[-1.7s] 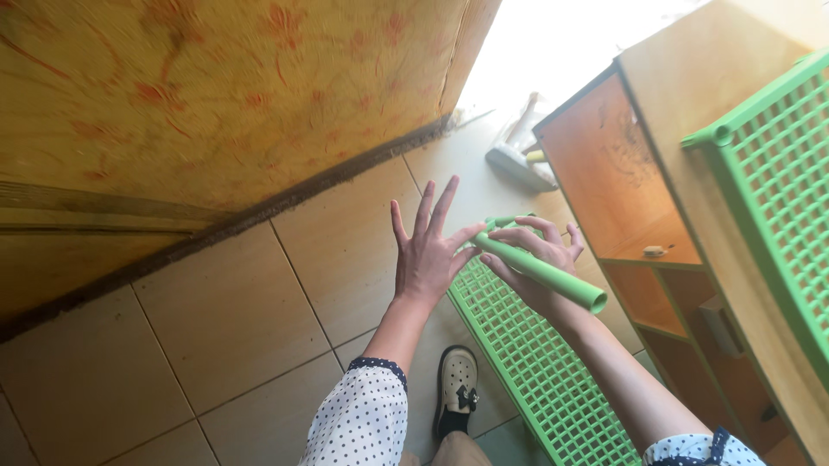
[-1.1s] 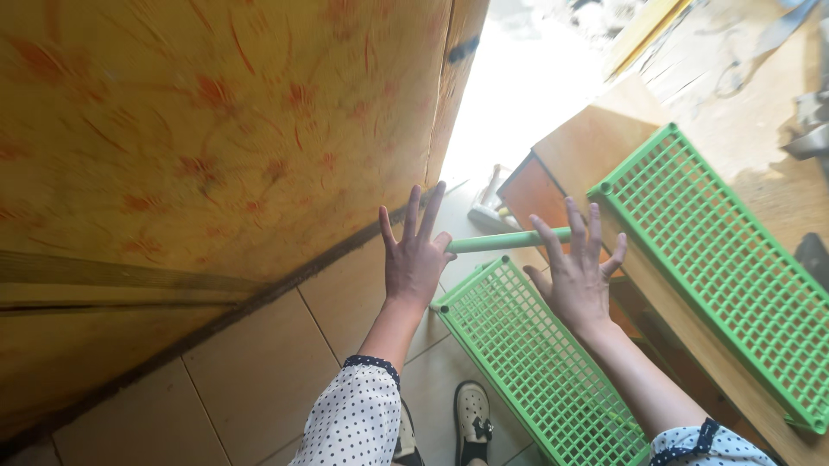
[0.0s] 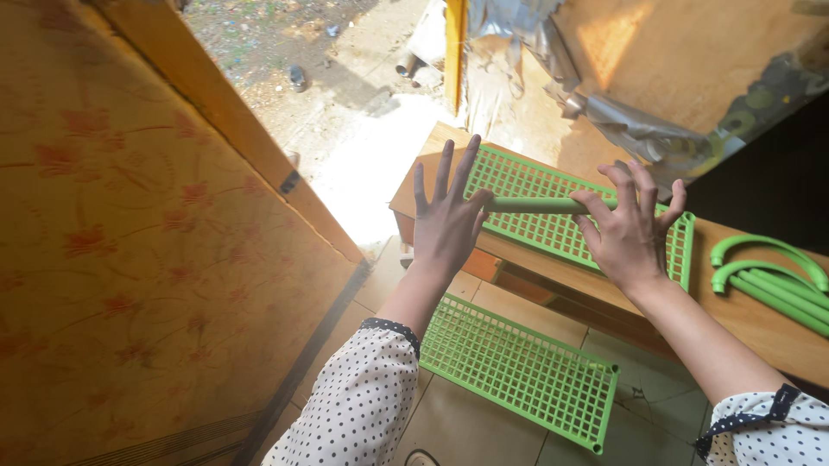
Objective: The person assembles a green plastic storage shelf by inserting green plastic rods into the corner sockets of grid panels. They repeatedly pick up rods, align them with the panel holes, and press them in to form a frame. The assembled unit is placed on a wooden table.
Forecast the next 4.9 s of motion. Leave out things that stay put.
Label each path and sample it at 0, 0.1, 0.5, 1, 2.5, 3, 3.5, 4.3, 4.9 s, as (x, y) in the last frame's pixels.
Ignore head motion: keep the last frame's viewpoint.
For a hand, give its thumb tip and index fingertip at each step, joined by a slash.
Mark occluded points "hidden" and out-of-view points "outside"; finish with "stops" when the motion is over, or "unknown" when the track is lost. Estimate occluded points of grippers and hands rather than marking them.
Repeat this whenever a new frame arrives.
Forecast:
green plastic rod: (544, 205) (565, 215) (682, 256) (763, 296) (766, 263) (769, 263) (769, 263) hidden hidden
left hand: (484, 215)/(484, 210) (506, 221)/(510, 212) (618, 255)/(627, 242) (704, 310)/(720, 274) (684, 306)/(699, 262) (608, 319)/(618, 274) (514, 352)/(515, 306) (419, 384)/(394, 345) (385, 408)/(364, 373)
right hand: (576, 221)/(578, 204) (598, 231)/(600, 215) (709, 276)/(711, 260) (801, 328)/(806, 315) (754, 279)/(762, 262) (649, 318)/(648, 286) (552, 348)/(542, 316) (452, 353)/(436, 321) (398, 376)/(384, 358)

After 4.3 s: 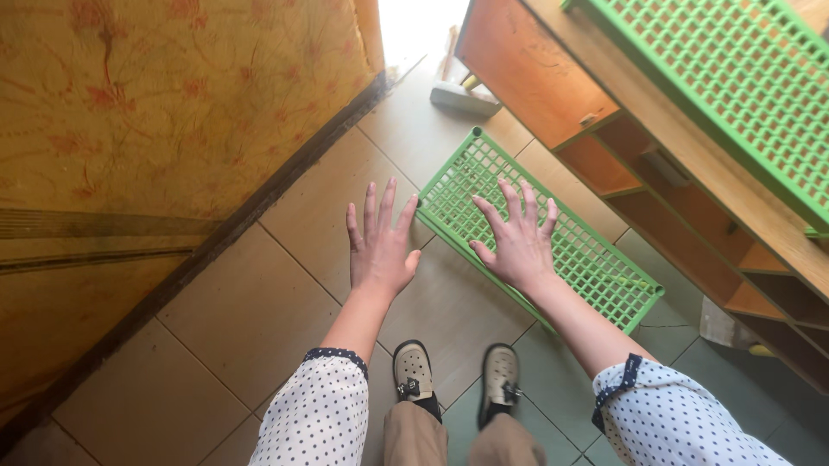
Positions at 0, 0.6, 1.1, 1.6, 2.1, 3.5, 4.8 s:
green plastic grid panel: (538, 243) (538, 243) (538, 243) (453, 262) (449, 259) (444, 248) (454, 286)
left hand: (417, 257)/(413, 196) (364, 261)/(360, 212) (345, 272)/(340, 231) (332, 275)/(327, 252) (322, 270)/(326, 254) (317, 267)/(314, 239) (368, 231)/(359, 186)
right hand: (473, 246)/(477, 199) (394, 239)/(389, 213) (369, 255)/(360, 235) (349, 277)/(328, 259) (341, 276)/(322, 258) (325, 258)/(301, 233) (412, 220)/(405, 197)

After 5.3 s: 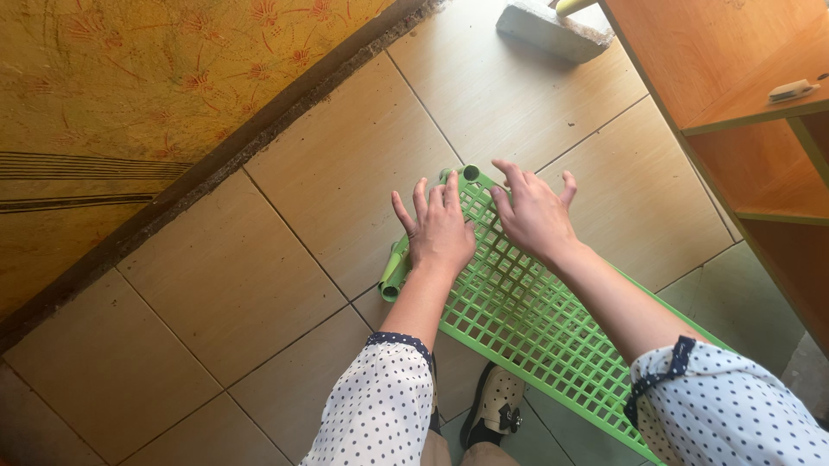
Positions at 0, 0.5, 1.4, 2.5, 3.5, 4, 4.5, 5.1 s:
green plastic grid panel: (557, 315) (534, 309) (518, 301) (523, 316) (512, 313) (523, 314) (600, 306) (628, 360)
left hand: (470, 229)/(448, 172) (463, 234)/(443, 176) (461, 236)/(446, 176) (458, 255)/(444, 207) (439, 213)/(447, 193) (437, 190)/(451, 182) (446, 173)/(434, 155) (565, 254)/(585, 216)
right hand: (496, 188)/(498, 161) (468, 176)/(462, 165) (462, 177)/(457, 171) (466, 199)/(460, 189) (462, 204)/(449, 199) (465, 206)/(453, 187) (496, 201)/(492, 180) (608, 276)/(622, 243)

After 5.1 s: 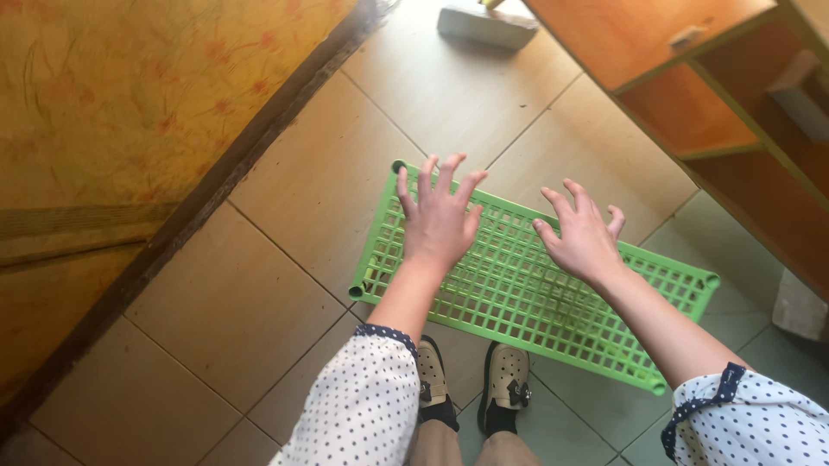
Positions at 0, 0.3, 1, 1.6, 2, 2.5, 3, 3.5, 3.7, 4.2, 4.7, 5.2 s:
green plastic grid panel: (531, 276) (531, 276) (531, 276) (531, 276) (546, 252) (532, 250) (515, 248) (500, 247) (495, 247) (487, 247) (477, 254) (506, 258)
left hand: (476, 211)/(481, 173) (497, 276)/(519, 233) (564, 339)/(609, 301) (608, 314)/(633, 262) (591, 306)/(608, 261) (598, 323)/(605, 279) (606, 323)/(591, 283) (604, 321)/(587, 284) (602, 323)/(583, 285) (606, 325)/(589, 284) (596, 330)/(588, 287) (598, 324)/(623, 279)
right hand: (538, 224)/(547, 191) (556, 289)/(576, 257) (602, 353)/(629, 328) (615, 306)/(638, 276) (612, 313)/(617, 280) (608, 316)/(605, 286) (605, 321)/(598, 292) (600, 315)/(592, 292) (601, 314)/(594, 291) (595, 316)/(592, 293) (596, 312)/(591, 294) (620, 298)/(616, 277)

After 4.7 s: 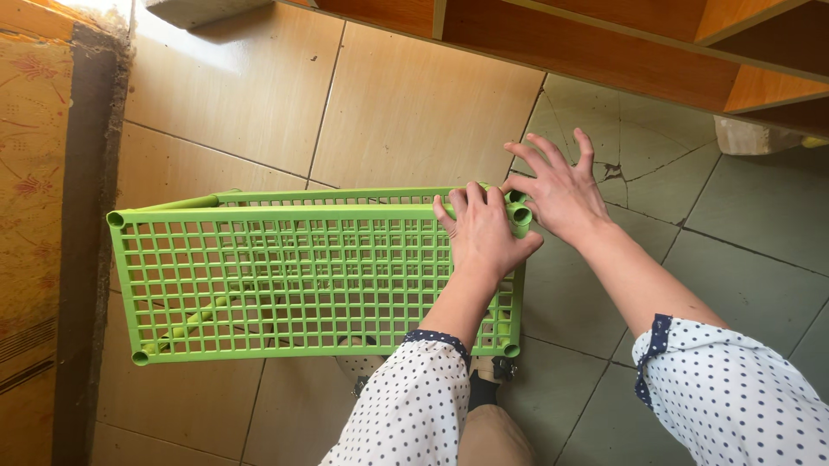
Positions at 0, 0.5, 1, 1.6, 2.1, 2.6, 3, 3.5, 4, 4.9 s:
green plastic grid panel: (321, 283) (356, 260) (350, 257) (343, 258) (340, 252) (333, 253) (335, 255) (334, 265) (322, 292) (313, 299)
left hand: (531, 240)/(494, 194) (524, 237)/(510, 170) (536, 297)/(560, 227) (543, 313)/(574, 274) (538, 308)/(563, 286) (539, 309)/(554, 288) (545, 310)/(565, 284) (529, 325)/(563, 290) (435, 336)/(431, 286) (321, 366)/(306, 310)
right hand: (530, 207)/(510, 193) (549, 169)/(527, 149) (573, 206)/(567, 177) (548, 321)/(559, 284) (544, 312)/(556, 286) (530, 313)/(548, 291) (531, 309)/(549, 273) (551, 318)/(549, 290) (500, 297)/(497, 267) (364, 341)/(363, 315)

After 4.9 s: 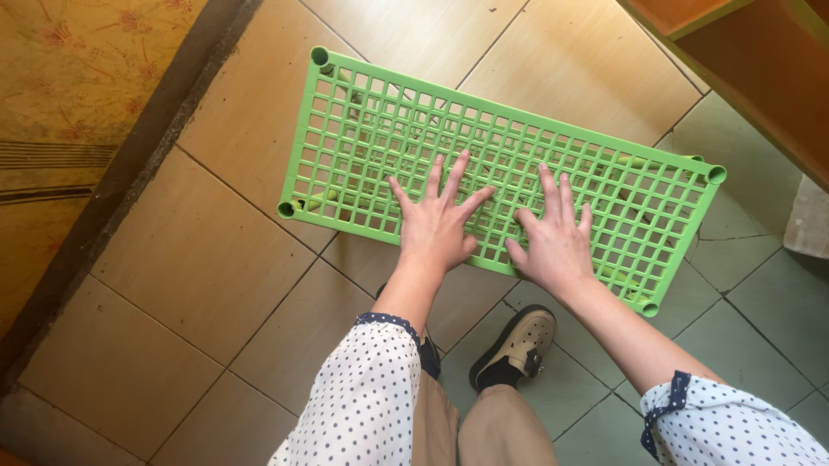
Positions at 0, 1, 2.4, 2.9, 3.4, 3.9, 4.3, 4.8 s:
green plastic grid panel: (492, 181) (507, 198) (480, 152) (542, 126) hidden hidden hidden hidden
left hand: (467, 243)/(490, 186) (437, 251)/(464, 167) (430, 215)/(468, 134) (431, 220)/(523, 85) unknown
right hand: (509, 245)/(521, 223) (515, 258)/(527, 231) (495, 230)/(511, 204) (551, 258)/(583, 221) unknown

